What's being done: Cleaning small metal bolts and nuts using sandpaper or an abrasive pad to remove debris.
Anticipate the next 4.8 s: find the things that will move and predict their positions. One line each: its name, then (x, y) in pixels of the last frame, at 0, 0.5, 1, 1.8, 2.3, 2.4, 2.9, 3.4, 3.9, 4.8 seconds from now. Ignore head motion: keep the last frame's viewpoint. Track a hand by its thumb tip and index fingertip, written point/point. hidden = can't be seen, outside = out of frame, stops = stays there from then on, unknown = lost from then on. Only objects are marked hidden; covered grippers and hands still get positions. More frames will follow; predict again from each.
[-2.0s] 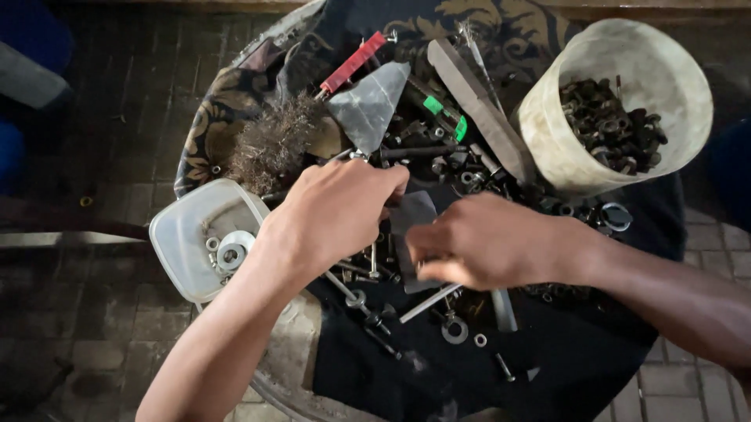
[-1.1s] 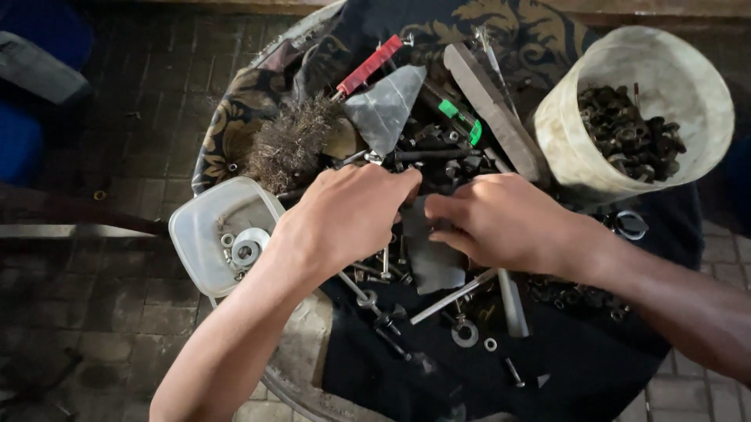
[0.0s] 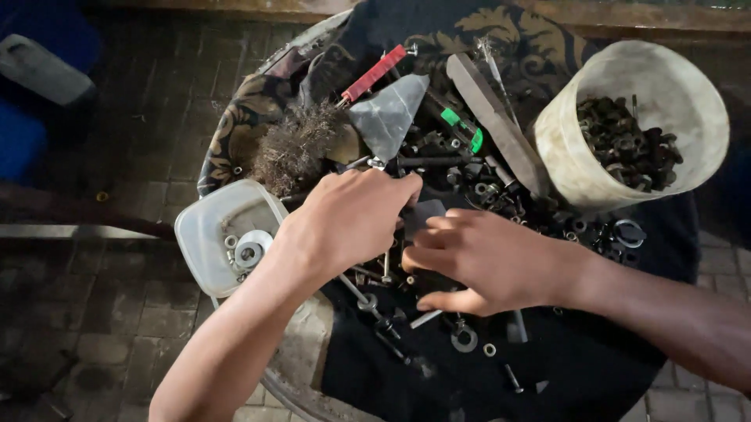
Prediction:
left hand: (387, 217)/(410, 190) (390, 218)/(408, 194) (384, 216)/(406, 191) (378, 215)/(409, 184) (378, 212)/(409, 188) (380, 214)/(407, 196) (383, 209)/(392, 223) (388, 211)/(389, 225) (389, 210)/(392, 222) (392, 212)/(401, 211)
right hand: (417, 300)/(407, 267) (415, 279)/(411, 264) (427, 262)/(420, 248) (423, 266)/(427, 258) (426, 272)/(423, 267) (425, 262)/(424, 247) (411, 255)/(418, 231) (408, 253)/(422, 222) (407, 255)/(421, 222) (427, 247)/(430, 236)

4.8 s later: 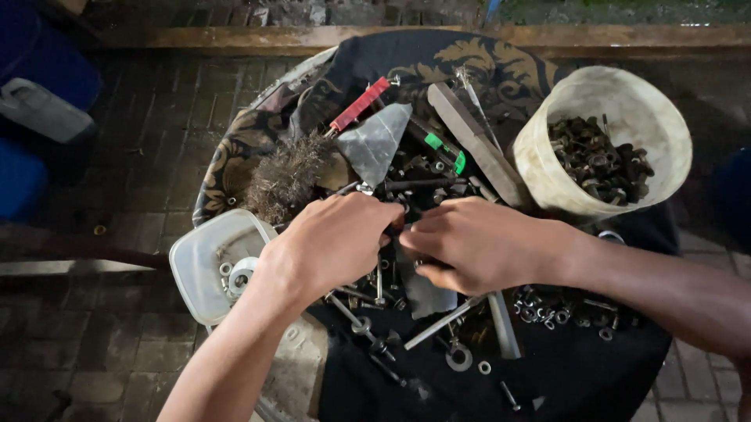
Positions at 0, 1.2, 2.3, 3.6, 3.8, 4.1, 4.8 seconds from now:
small metal nut: (419, 263) (421, 292) hidden hidden hidden hidden hidden
left hand: (382, 239)/(391, 238) (377, 240)/(399, 226) (379, 241)/(395, 234) (362, 237)/(380, 248) (364, 236)/(378, 251) (361, 237)/(376, 248) (376, 242)/(379, 257)
right hand: (417, 272)/(420, 261) (426, 290)/(423, 286) (418, 259)/(412, 252) (419, 276)/(414, 260) (417, 261)/(402, 235) (419, 263)/(403, 239) (420, 276)/(408, 261)

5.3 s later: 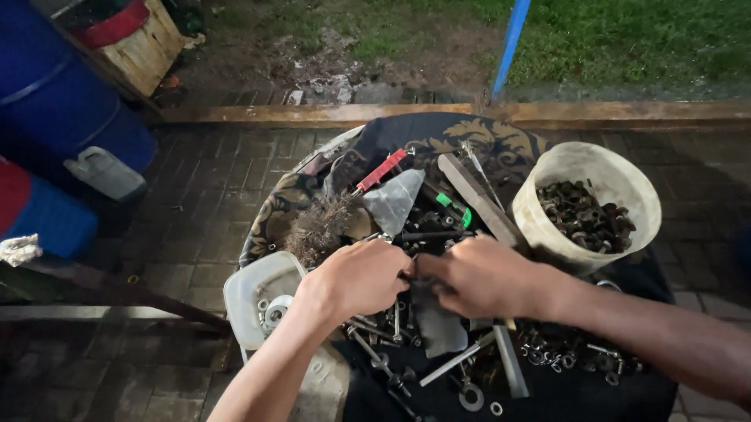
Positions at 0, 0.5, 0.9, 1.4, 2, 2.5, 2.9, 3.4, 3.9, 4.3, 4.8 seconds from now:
left hand: (402, 284)/(401, 289) (402, 284)/(401, 287) (401, 283)/(402, 286) (405, 283)/(407, 283) (400, 277)/(403, 283) (398, 282)/(402, 284) (400, 282)/(401, 285) (396, 281)/(398, 289) (358, 263)/(359, 276) (369, 268)/(360, 275) (371, 275)/(363, 280)
right hand: (439, 295)/(425, 276) (436, 310)/(425, 293) (435, 297)/(421, 281) (439, 302)/(431, 287) (443, 308)/(440, 300) (448, 308)/(446, 309) (451, 297)/(453, 290) (436, 297)/(421, 280) (434, 302)/(432, 287) (434, 314)/(429, 303) (439, 296)/(428, 282)

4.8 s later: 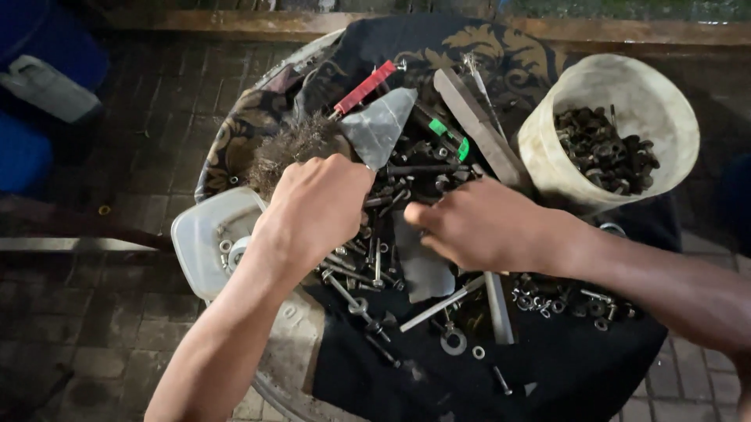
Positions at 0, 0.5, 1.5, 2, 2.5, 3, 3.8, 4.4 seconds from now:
gray sandpaper piece: (422, 260) (422, 260) (422, 260) (422, 260) (422, 260) (435, 256) (414, 161) (454, 184)
threaded metal stud bolt: hidden hidden hidden (401, 155) (423, 116) (430, 120) (422, 143) (416, 160)
left hand: (351, 217)/(341, 222) (356, 205)/(352, 205) (354, 204)/(363, 210) (410, 159)/(400, 152) (417, 129)/(417, 111) (396, 125)/(417, 126) (394, 188)/(413, 176) (403, 191)/(423, 172)
right hand: (428, 241)/(417, 225) (428, 249)/(427, 234) (428, 237)/(428, 227) (418, 245)/(447, 200) (423, 279)/(391, 205) (434, 252)/(427, 231) (441, 195)/(441, 176) (443, 205)/(446, 185)

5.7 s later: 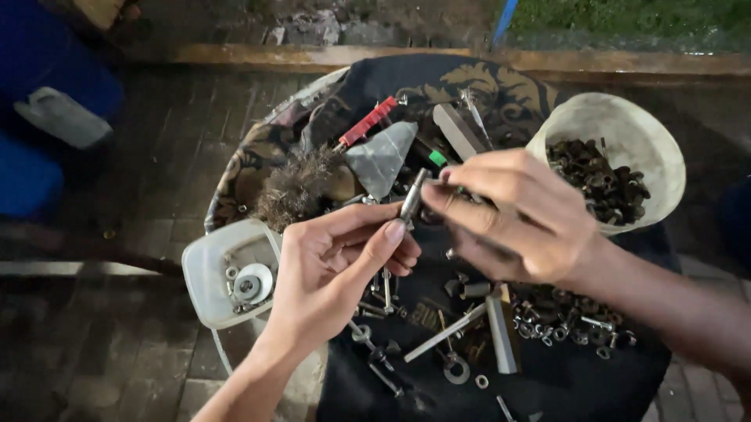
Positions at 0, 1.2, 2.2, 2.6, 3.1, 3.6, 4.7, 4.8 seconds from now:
gray sandpaper piece: (467, 217) (457, 210) (456, 217) (450, 208) (449, 211) (442, 218) (457, 221) (448, 227)
threaded metal stud bolt: (413, 197) (416, 204) (411, 206) (410, 210) (410, 213) (413, 210) (420, 220) (422, 218)
left hand: (400, 231)/(418, 210) (402, 237)/(420, 225) (415, 255)/(403, 238) (416, 255)/(403, 233) (419, 258)/(401, 237) (405, 242)/(398, 233) (400, 253)/(412, 254) (401, 255)/(414, 255)
right hand: (445, 234)/(427, 208) (439, 231)/(435, 214) (447, 241)/(433, 218) (445, 236)/(428, 217) (442, 238)/(433, 219) (441, 254)/(434, 225) (460, 247)/(433, 235) (463, 250)/(434, 233)

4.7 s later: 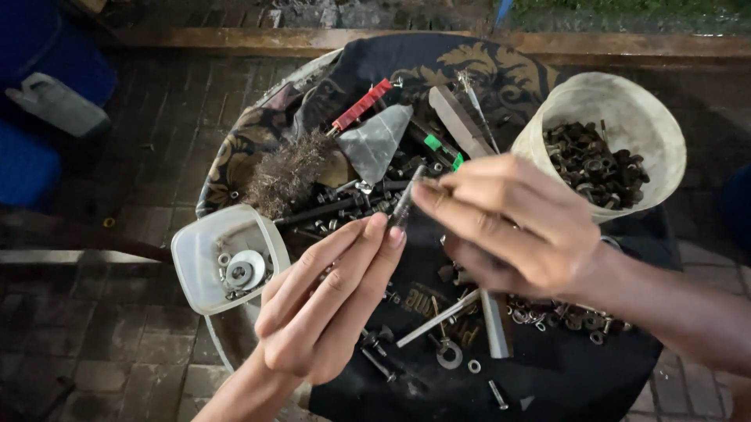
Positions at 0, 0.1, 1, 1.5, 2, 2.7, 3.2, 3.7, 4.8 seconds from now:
gray sandpaper piece: (446, 199) (437, 205) (452, 220) (445, 228) (443, 239) (452, 240) (457, 140) (461, 167) (404, 184)
threaded metal stud bolt: (406, 197) (408, 195) (416, 222) (418, 221) (420, 220) (414, 236) (425, 206) (431, 209) (381, 169)
left hand: (385, 231)/(398, 232) (386, 233)/(399, 233) (394, 325)/(432, 286) (405, 303)/(423, 286) (406, 308)/(427, 285) (388, 293)/(396, 262) (405, 236)/(369, 253) (425, 238)/(425, 215) (388, 210)/(403, 194)
right hand: (450, 226)/(422, 213) (452, 229)/(423, 211) (468, 254)/(438, 235) (460, 244)/(433, 224) (455, 258)/(430, 239) (453, 255)/(435, 225) (474, 174)/(445, 173) (443, 209)/(445, 172) (430, 273)/(418, 221)

